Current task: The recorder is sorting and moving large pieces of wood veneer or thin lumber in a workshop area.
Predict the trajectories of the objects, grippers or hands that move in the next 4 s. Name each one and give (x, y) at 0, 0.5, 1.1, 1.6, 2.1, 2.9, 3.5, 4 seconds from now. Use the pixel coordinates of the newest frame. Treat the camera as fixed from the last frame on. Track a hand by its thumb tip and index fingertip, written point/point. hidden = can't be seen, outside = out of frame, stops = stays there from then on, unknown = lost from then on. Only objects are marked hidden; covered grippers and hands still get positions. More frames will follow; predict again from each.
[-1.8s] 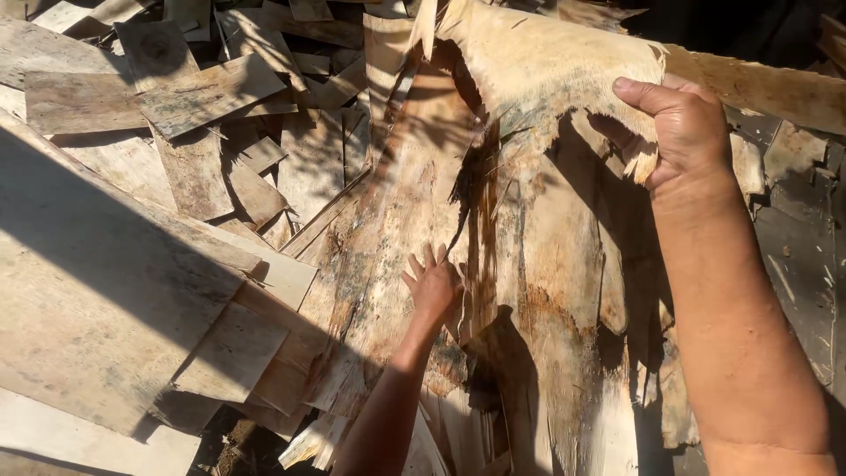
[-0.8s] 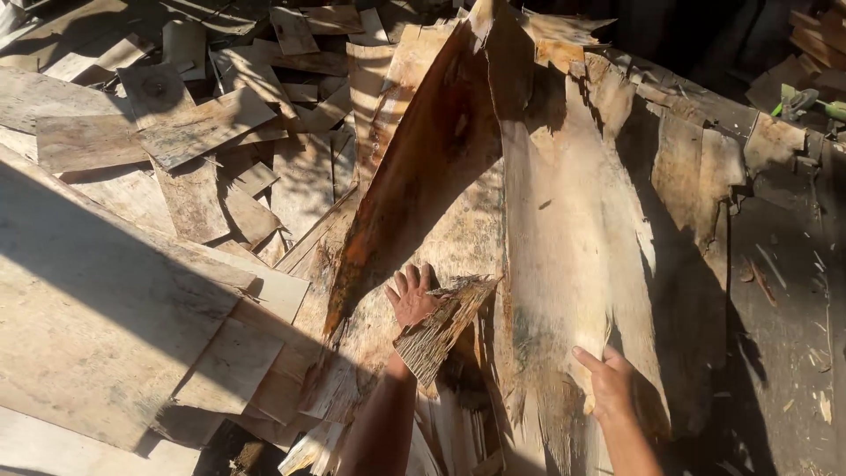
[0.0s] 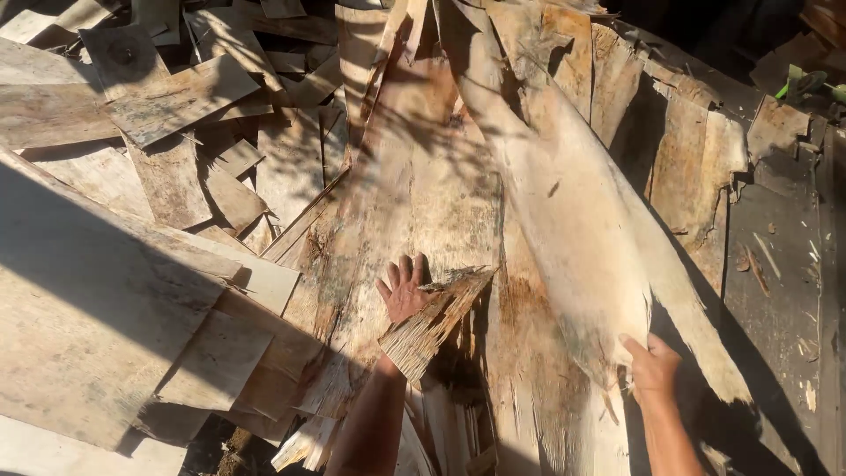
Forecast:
pale ragged forked veneer sheet: (575, 212) (662, 276) (747, 331) (731, 335) stops
left hand: (446, 289)/(416, 249) (442, 296)/(419, 259) (442, 306)/(421, 274) (447, 359)/(431, 346) (445, 384)/(418, 343) outside (480, 442)/(480, 404) (509, 427)/(518, 407)
right hand: (617, 331)/(621, 337) (666, 417)/(683, 421) (748, 454)/(771, 475) (574, 413)/(591, 390) (559, 422)/(583, 388) outside/(568, 439) outside (580, 438)/(570, 391)

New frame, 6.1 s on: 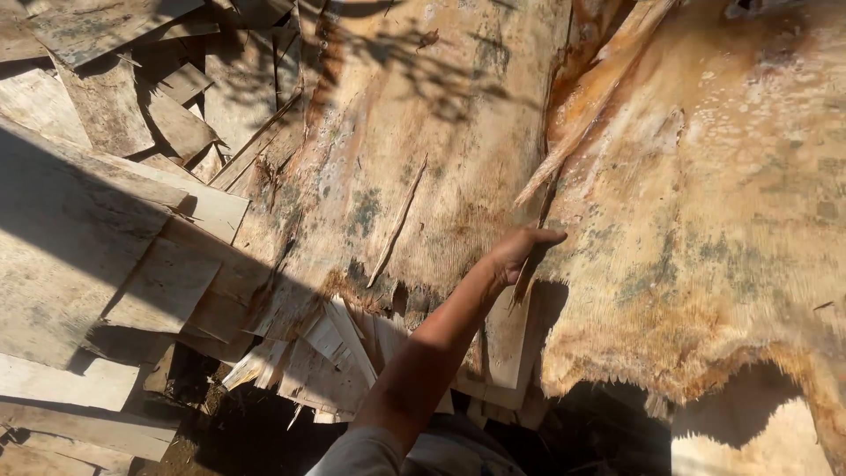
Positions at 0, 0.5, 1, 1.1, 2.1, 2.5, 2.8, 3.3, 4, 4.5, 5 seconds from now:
orange-stained veneer sheet with knot holes: (707, 185) (729, 264) (725, 263) (730, 270) (720, 240) stops
wide veneer sheet with dark bark notch: (423, 159) (423, 159) (423, 159) (423, 159) (465, 178) (479, 156) (540, 155) (500, 137) (431, 155) (384, 178) (274, 266)
curved veneer piece with stepped cutout: hidden hidden hidden hidden hidden hidden hidden hidden hidden (543, 178) (529, 165)
left hand: (558, 237)/(564, 240) (576, 275)/(573, 270) (566, 248)/(557, 258) (566, 245)/(558, 254) (423, 328)/(393, 269) (389, 288)/(385, 255) (392, 301)/(386, 267) (425, 253)/(430, 227) (319, 281)/(330, 253) (397, 320)/(385, 281) (463, 295)/(424, 268)
right hand: (776, 331)/(762, 332) (729, 385)/(736, 383) (738, 385)/(740, 374) (745, 389)/(747, 379) (532, 304)/(536, 289) (533, 265)/(529, 234) (647, 327)/(633, 287) (586, 286)/(587, 262) (487, 276)/(503, 258) (505, 291)/(536, 266) (528, 243)/(534, 243)

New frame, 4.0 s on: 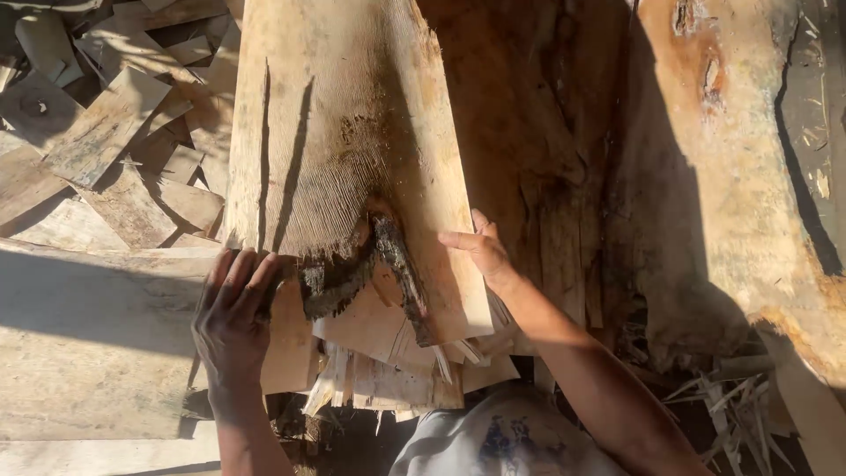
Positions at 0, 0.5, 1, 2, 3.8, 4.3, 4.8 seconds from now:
wide veneer sheet with dark bark notch: (344, 132) (307, 169) (220, 282) stops
curved veneer piece with stepped cutout: hidden (483, 126) (464, 117) (529, 88) stops
long narrow veneer strip: hidden hidden hidden hidden (596, 226) (627, 297) (662, 275)
left hand: (275, 284)/(276, 255) (379, 303)/(355, 270) (439, 260)/(396, 248) (398, 207)/(374, 221) (634, 276)/(632, 270) (518, 225)/(517, 221) (679, 109)/(648, 81)
right hand: (454, 235)/(465, 213) (481, 245)/(502, 212) (482, 191)/(489, 190) (498, 256)/(507, 227) unknown

